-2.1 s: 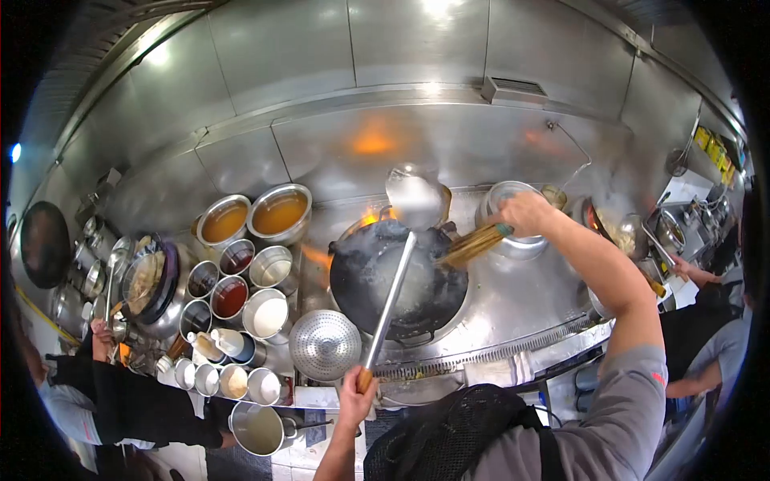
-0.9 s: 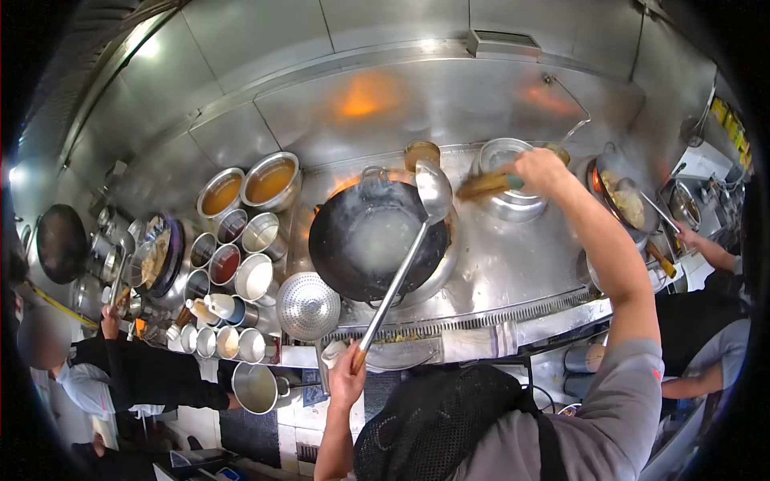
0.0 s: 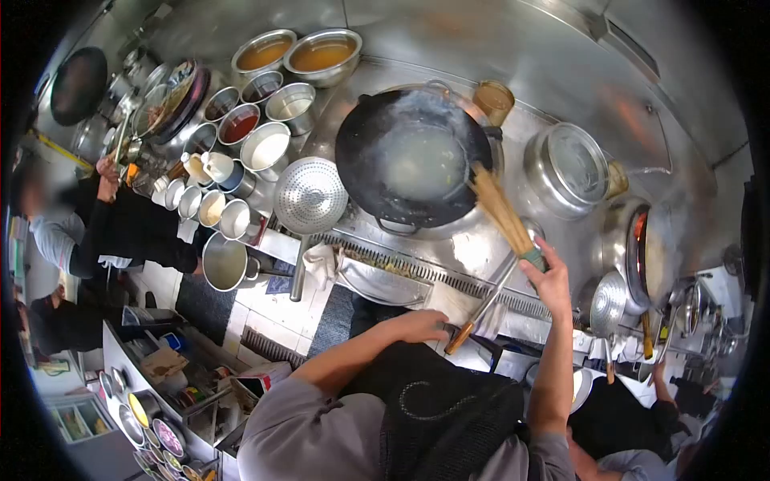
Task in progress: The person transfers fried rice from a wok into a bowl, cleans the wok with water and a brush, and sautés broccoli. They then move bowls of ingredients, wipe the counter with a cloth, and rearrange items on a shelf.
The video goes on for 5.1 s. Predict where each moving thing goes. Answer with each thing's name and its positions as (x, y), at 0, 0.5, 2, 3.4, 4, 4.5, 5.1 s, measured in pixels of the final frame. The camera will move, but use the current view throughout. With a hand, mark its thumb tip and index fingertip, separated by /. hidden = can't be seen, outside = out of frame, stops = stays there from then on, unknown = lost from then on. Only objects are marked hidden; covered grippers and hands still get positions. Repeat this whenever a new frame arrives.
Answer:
bamboo wok brush: (505, 219) (427, 145) (394, 140) (424, 203) (434, 195) (422, 188) (392, 176)
small white cloth: (320, 263) (320, 261) (386, 236) (383, 227) stops
left hand: (445, 334)/(444, 317) (324, 271)/(301, 252) (391, 225)/(391, 216) (381, 212)/(383, 213) stops
right hand: (523, 261)/(535, 237) (430, 156)/(443, 149) (396, 149)/(411, 147) (457, 209)/(451, 193) (456, 203)/(461, 191) (442, 204)/(443, 186) (401, 185)/(411, 176)

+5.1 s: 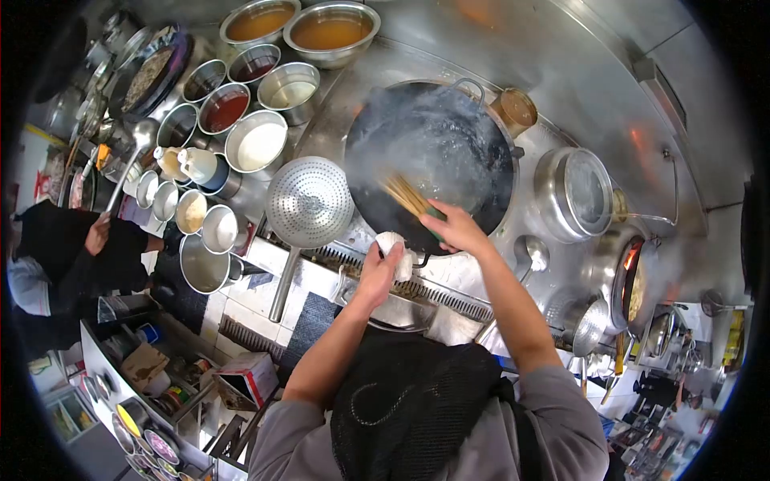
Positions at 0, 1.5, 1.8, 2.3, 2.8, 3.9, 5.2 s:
bamboo wok brush: (411, 200) (428, 174) (433, 217) (405, 152) (498, 172) (390, 161) (410, 142)
right hand: (424, 216)/(431, 200) (441, 187)/(449, 176) (453, 237)/(458, 220) (412, 175)/(421, 167) (504, 195)/(509, 179) (394, 177)/(404, 165) (416, 135)/(416, 139)

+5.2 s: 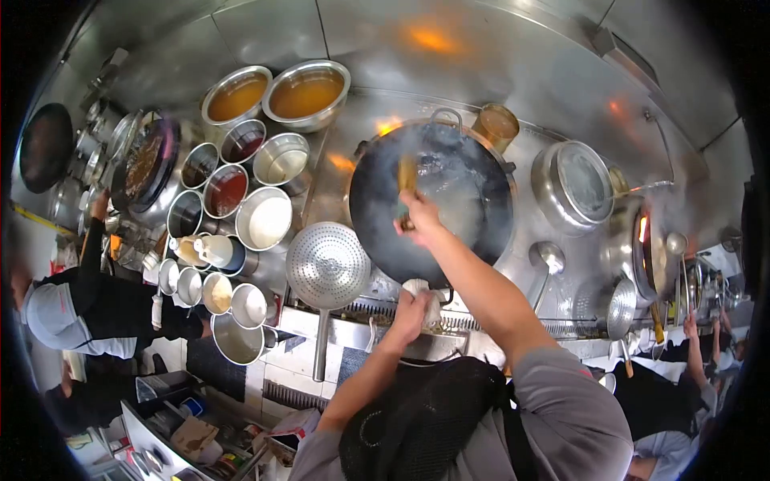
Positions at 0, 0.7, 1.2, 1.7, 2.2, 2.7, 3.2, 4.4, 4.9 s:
black wok: (431, 204) (432, 208) (431, 209) (432, 208) (432, 210) (433, 211) (437, 222) (486, 200) (432, 207)
bamboo wok brush: (407, 190) (417, 213) (453, 187) (502, 234) (419, 253) (524, 305) (537, 299) (486, 290) (551, 292)
small white cloth: (422, 299) (419, 299) (420, 299) (420, 298) (420, 299) (420, 299) (431, 324) (459, 313) (421, 295)
left hand: (428, 290)/(426, 283) (424, 291)/(423, 282) (425, 294)/(423, 282) (424, 289)/(424, 283) (425, 289)/(424, 285) (429, 289)/(425, 281) (434, 308)/(432, 305) (462, 309)/(447, 286) (425, 283)/(422, 277)
right hand: (410, 183)/(411, 185) (427, 229)/(432, 215) (465, 197)/(468, 186) (517, 246)/(513, 227) (436, 274)/(436, 251) (513, 340)/(543, 322) (540, 343)/(555, 320) (505, 330)/(512, 301) (534, 326)/(562, 311)

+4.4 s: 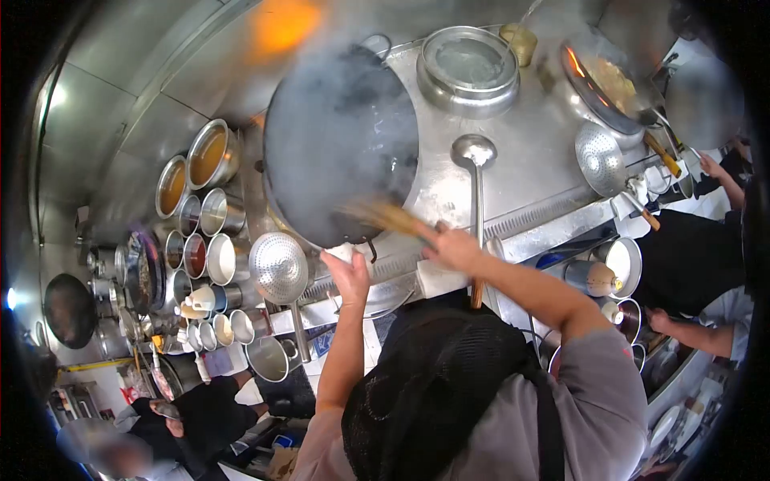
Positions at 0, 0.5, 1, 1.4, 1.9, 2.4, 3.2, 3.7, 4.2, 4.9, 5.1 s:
black wok: (340, 147) (324, 178) stops
long steel ladle with wooden handle: (478, 210) (478, 210) (478, 210) (490, 196) (487, 105) (485, 104) (497, 97) (471, 125) (476, 101) (507, 97) (487, 114)
bamboo wok brush: (392, 219) (454, 185) (445, 249) stops
small white cloth: (344, 255) (343, 253) (311, 308) (317, 312) stops
left hand: (357, 249)/(332, 236) (343, 242)/(342, 238) (312, 300)/(304, 291) (327, 313)/(304, 304) (415, 180)/(399, 158) (495, 68)/(479, 70) (351, 189)/(346, 181) (359, 149)/(356, 149) (311, 193)/(297, 191) (338, 158)/(332, 155) (365, 140)/(360, 141)
right hand: (428, 247)/(415, 216) (450, 229)/(469, 199) (462, 233)/(482, 210) (486, 207)/(501, 188) (482, 97)/(479, 104) (477, 123)/(478, 121) (496, 97)/(501, 106) (485, 128)/(473, 132) (475, 110)/(475, 93) (508, 96)/(505, 94) (494, 115)/(487, 112)

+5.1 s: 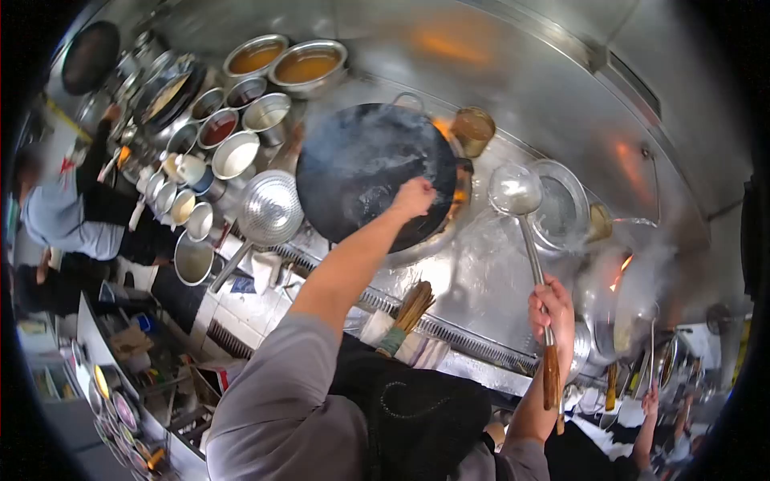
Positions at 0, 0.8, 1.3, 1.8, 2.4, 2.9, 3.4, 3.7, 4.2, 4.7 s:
long steel ladle with wooden handle: (538, 274) (469, 310) (452, 295) stops
bamboo wok brush: (407, 319) (407, 319) (435, 304) (423, 323) (432, 313) (352, 175) (349, 170) (363, 228) (319, 184) (327, 171)
small white cloth: (265, 269) (265, 269) (272, 266) (288, 256) (340, 253) (340, 254) (344, 259) (338, 255) stops
left hand: (435, 191)/(430, 186) (255, 276)/(247, 263) (274, 265)/(274, 250) (283, 239)/(300, 241) (345, 241)/(350, 241) (350, 254)/(349, 247) (351, 256)/(352, 248) (347, 250)/(349, 242) (347, 250)/(351, 247) (347, 251)/(343, 241)
right hand: (543, 284)/(540, 273) (457, 329)/(473, 312) (413, 327)/(440, 313) (403, 352)/(434, 333) (412, 346)/(440, 331) (356, 196)/(371, 176) (355, 192)/(368, 173) (381, 251)/(384, 224) (325, 210)/(337, 184) (332, 194)/(344, 178)

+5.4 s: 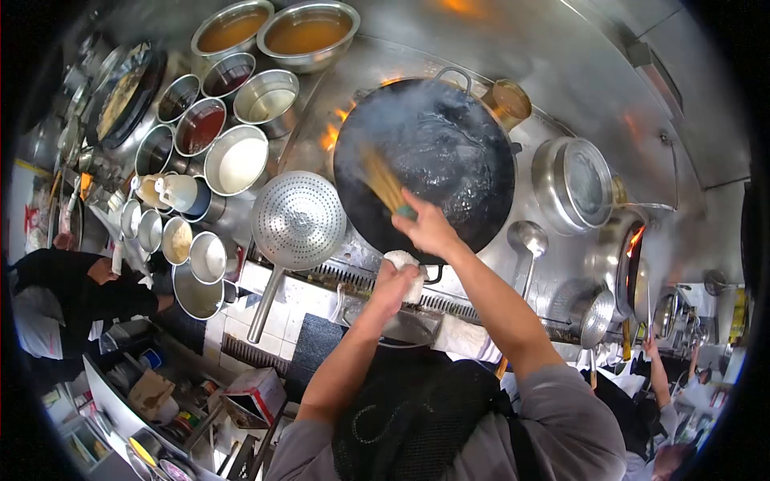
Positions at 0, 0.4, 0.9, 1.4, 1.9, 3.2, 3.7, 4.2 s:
bamboo wok brush: (386, 184) (449, 144) (489, 215) (472, 217) (410, 229) (487, 180) (485, 202) (442, 240)
right hand: (398, 216)/(407, 189) (459, 173)/(462, 151) (513, 236)/(503, 207) (499, 245)/(494, 211) (442, 262)/(437, 224) (506, 203)/(504, 176) (506, 230)/(506, 201) (464, 271)/(461, 236)

